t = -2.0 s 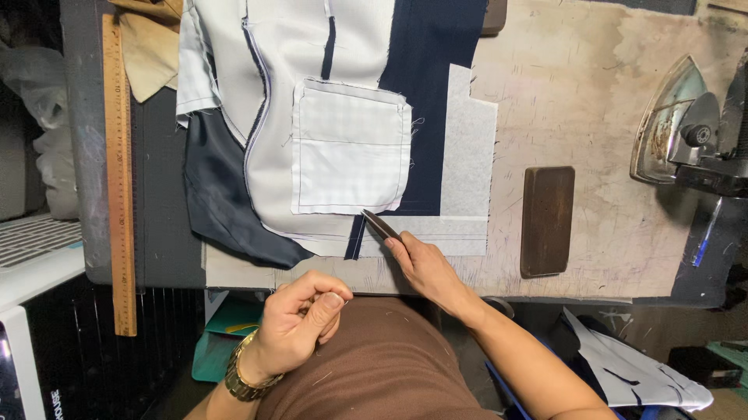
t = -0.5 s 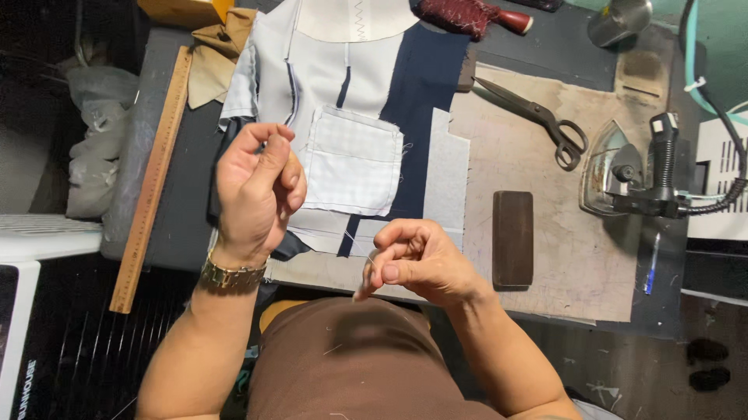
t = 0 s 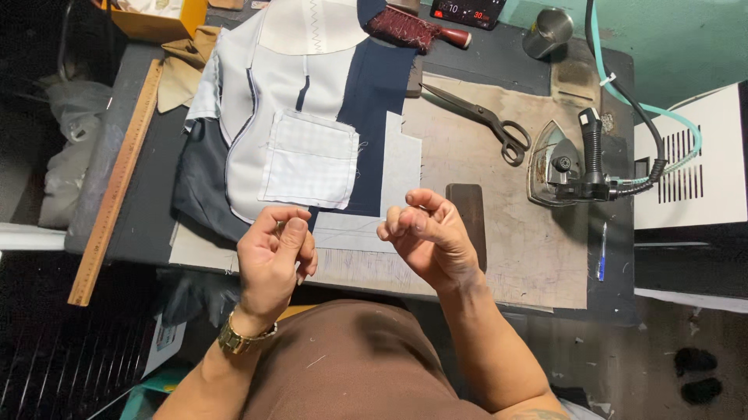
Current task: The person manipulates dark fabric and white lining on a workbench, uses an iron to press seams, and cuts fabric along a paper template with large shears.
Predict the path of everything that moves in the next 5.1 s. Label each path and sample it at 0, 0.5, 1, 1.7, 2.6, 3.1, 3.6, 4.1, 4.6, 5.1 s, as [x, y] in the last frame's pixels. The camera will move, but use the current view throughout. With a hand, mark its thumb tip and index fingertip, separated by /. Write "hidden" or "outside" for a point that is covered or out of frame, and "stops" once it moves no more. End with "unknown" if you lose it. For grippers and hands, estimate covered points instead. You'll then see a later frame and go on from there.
left hand: [298, 218]/[307, 217] [373, 291]/[379, 285] [270, 230]/[284, 227] [140, 174]/[158, 174] [111, 154]/[130, 157] [185, 195]/[195, 196] [117, 160]/[131, 162] [79, 156]/[81, 156] [106, 146]/[111, 137] [303, 231]/[303, 231]
right hand: [410, 223]/[406, 197] [444, 205]/[452, 186] [343, 316]/[338, 313] [254, 267]/[246, 256] [215, 236]/[219, 230] [189, 259]/[205, 268] [253, 224]/[256, 200] [246, 194]/[247, 182] [335, 227]/[335, 214] [413, 208]/[430, 191]

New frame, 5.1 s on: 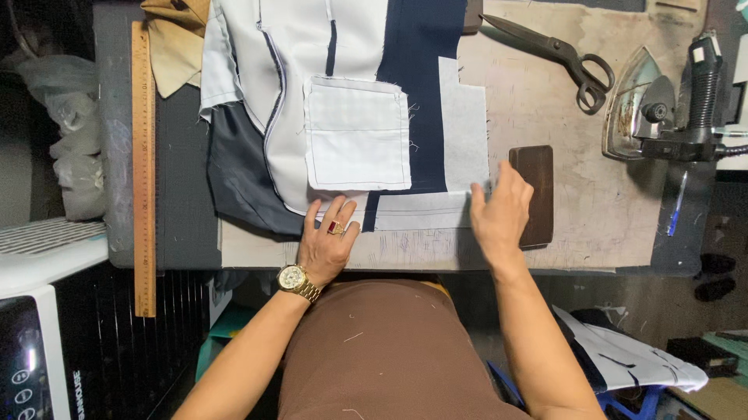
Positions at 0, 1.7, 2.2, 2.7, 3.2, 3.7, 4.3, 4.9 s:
navy jacket panel with white lining: [345, 117] [345, 117] [345, 117] [345, 117] [345, 117] [346, 98] [376, 84] [388, 105]
steam iron: [654, 111] [663, 103] outside [693, 15] stops
right hand: [472, 189]/[492, 168] [684, 75]/[716, 63] outside [617, 70]/[650, 44] [561, 86]/[571, 72] [528, 53]/[538, 35] [346, 182]/[350, 136] [436, 260]/[430, 239]

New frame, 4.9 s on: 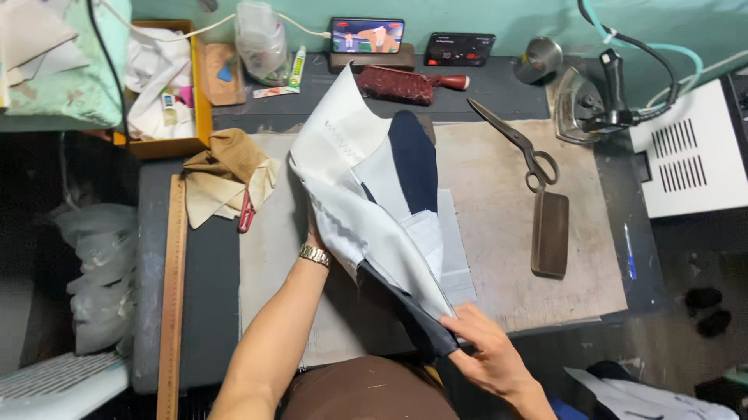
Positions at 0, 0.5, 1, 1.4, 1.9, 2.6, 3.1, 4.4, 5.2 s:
navy jacket panel with white lining: [380, 210] [418, 224] [434, 219] [440, 215] [447, 241] [384, 289] [380, 282] [363, 268] [364, 268]
left hand: [324, 179]/[340, 178] [377, 150]/[383, 96] [384, 233]/[400, 225] [434, 219]/[443, 201] [392, 184]/[391, 180] [304, 238]/[308, 236] [286, 227]/[287, 220] [458, 261]/[452, 275] [460, 276]/[457, 293]
right hand: [445, 336]/[437, 317] [526, 279]/[527, 274] [497, 281]/[522, 281] [533, 273]/[526, 274] [599, 248]/[577, 241] [483, 241]/[477, 266] [490, 239]/[485, 233] [473, 281]/[480, 260] [487, 283]/[485, 274]

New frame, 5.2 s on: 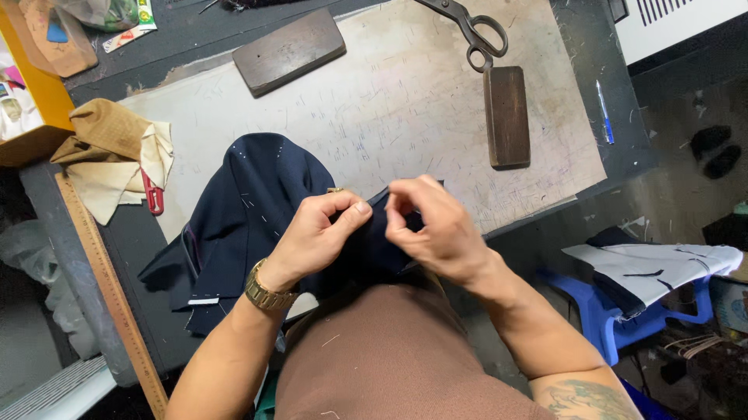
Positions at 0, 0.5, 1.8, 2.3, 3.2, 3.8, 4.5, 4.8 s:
navy jacket panel with white lining: [269, 222] [286, 225] [345, 218] [310, 251] [313, 233] [289, 111] [336, 152] [336, 157]
left hand: [366, 204]/[369, 223] [354, 193]/[359, 213] [258, 185]/[259, 177] [176, 252]/[182, 235] [188, 230]/[189, 225] outside [340, 293]/[342, 288] [391, 281]/[390, 304]
right hand: [396, 204]/[388, 195] [441, 226]/[434, 220] [449, 173]/[461, 179] [394, 222]/[410, 247] [396, 153]/[405, 169] [456, 149]/[440, 147] [444, 165]/[428, 169] [444, 163]/[430, 174]

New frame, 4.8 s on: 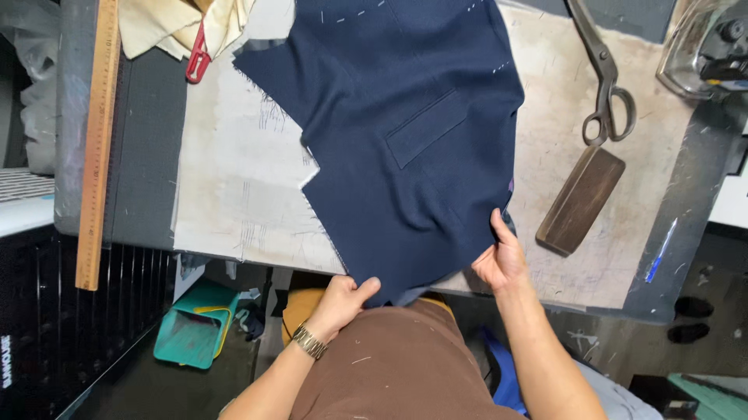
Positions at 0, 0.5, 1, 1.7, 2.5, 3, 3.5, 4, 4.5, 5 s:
navy jacket panel with white lining: [397, 134] outside [421, 91] [410, 112] [425, 100] [414, 90] [449, 117] [463, 126] [462, 62] [427, 25]
left hand: [375, 283]/[361, 302] outside [289, 147]/[285, 160] [375, 184]/[387, 159] [394, 198]/[411, 174] [335, 183]/[342, 154] [324, 88]/[334, 68] outside outside [349, 85]/[368, 65]
right hand: [496, 207]/[475, 207] [747, 17]/outside [461, 195]/[455, 200] [394, 189]/[402, 169] [391, 215]/[402, 201] [398, 178]/[422, 163] [479, 197]/[509, 187] [491, 176]/[518, 170] [547, 115]/[585, 97] [496, 111]/[519, 102]

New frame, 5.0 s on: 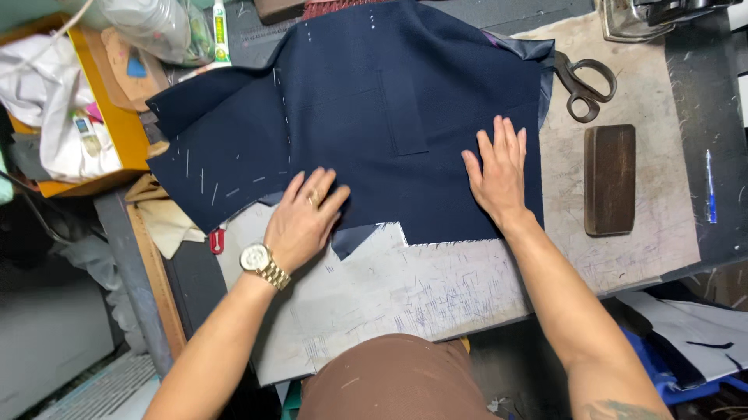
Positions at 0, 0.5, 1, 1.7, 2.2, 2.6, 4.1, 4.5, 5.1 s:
navy jacket panel with white lining: [368, 128] [372, 149] [372, 149] [372, 149] [372, 149] [372, 149] [594, 325] [621, 346] outside
left hand: [331, 201]/[338, 180] [317, 248]/[309, 223] [270, 256]/[257, 239] [277, 242]/[281, 244] [261, 247]/[270, 248] [171, 392]/[114, 387] unknown
right hand: [466, 150]/[482, 131] [441, 211]/[449, 195] [480, 207]/[491, 195] [429, 201]/[440, 184] [430, 199]/[436, 184] [436, 199]/[439, 186] [640, 315]/[652, 309] outside outside

